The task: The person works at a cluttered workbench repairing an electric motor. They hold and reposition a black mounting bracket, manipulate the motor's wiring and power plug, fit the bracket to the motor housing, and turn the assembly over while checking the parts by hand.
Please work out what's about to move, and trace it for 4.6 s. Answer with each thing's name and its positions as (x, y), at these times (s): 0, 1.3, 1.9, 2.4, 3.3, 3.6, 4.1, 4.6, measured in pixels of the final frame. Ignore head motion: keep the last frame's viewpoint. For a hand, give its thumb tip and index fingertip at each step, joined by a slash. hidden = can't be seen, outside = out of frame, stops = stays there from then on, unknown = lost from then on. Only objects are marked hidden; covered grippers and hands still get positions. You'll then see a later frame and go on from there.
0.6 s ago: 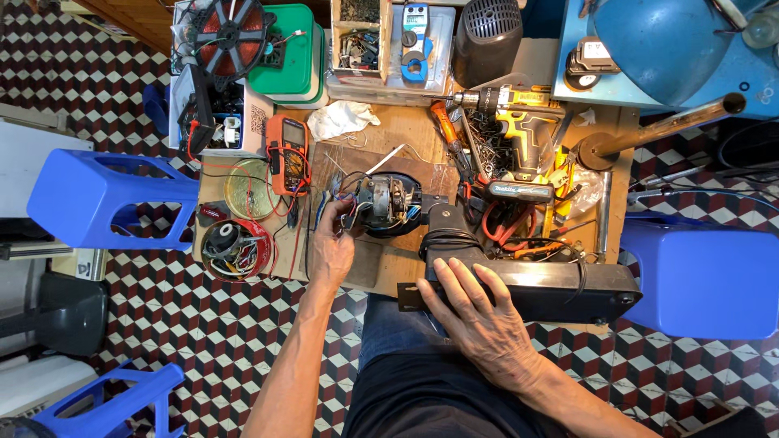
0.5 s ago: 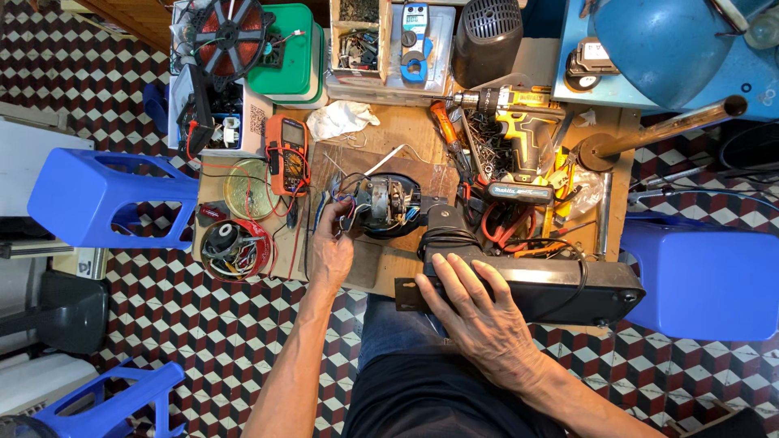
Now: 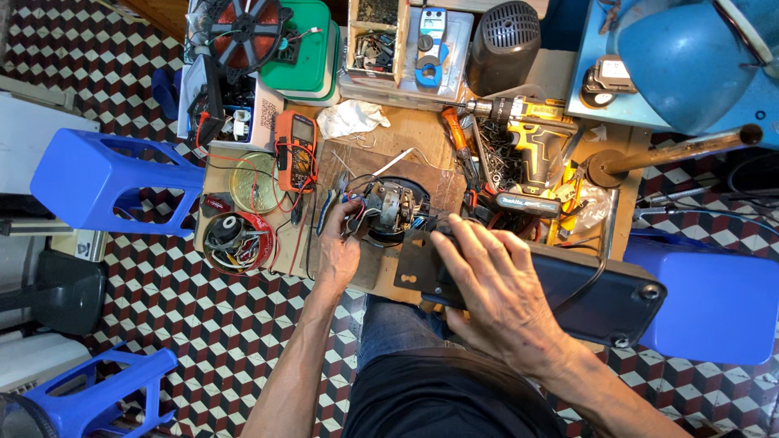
fan motor with attached black mounting bracket: (475, 255) (471, 204) (481, 190) (473, 190) (445, 212) (432, 233) (471, 197) (499, 162)
left hand: (363, 225)/(360, 205) (369, 207)/(365, 185) (369, 216)/(364, 188) (368, 211)/(367, 190) (368, 221)/(359, 181) (358, 239)/(329, 166) (383, 235)/(377, 182) (402, 227)/(380, 177)
right hand: (452, 311)/(439, 235) (460, 251)/(470, 161) (462, 240)/(464, 147) (456, 246)/(459, 149) (418, 262)/(429, 170) (408, 268)/(415, 186) (450, 241)/(424, 150) (487, 218)/(437, 132)

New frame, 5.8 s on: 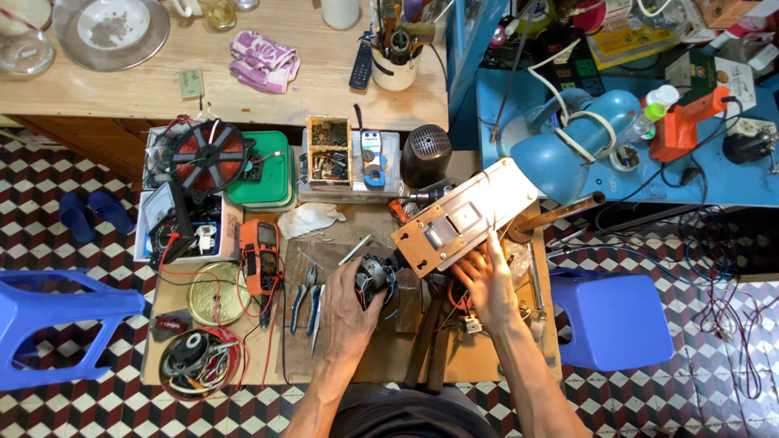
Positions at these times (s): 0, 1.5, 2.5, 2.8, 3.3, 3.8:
fan motor with attached black mounting bracket: (438, 241) (445, 228) (443, 227) (449, 229) (459, 240) (462, 243)
left hand: (383, 295)/(357, 258) (348, 288)/(351, 278) (342, 284)/(342, 270) (355, 286)/(350, 270) (361, 300)/(361, 266) (366, 288)/(362, 277)
right hand: (494, 240)/(478, 238) (480, 199)/(472, 196) (484, 205)/(469, 198) (463, 273)/(455, 273) (396, 320)/(411, 301) (438, 314)/(440, 303)

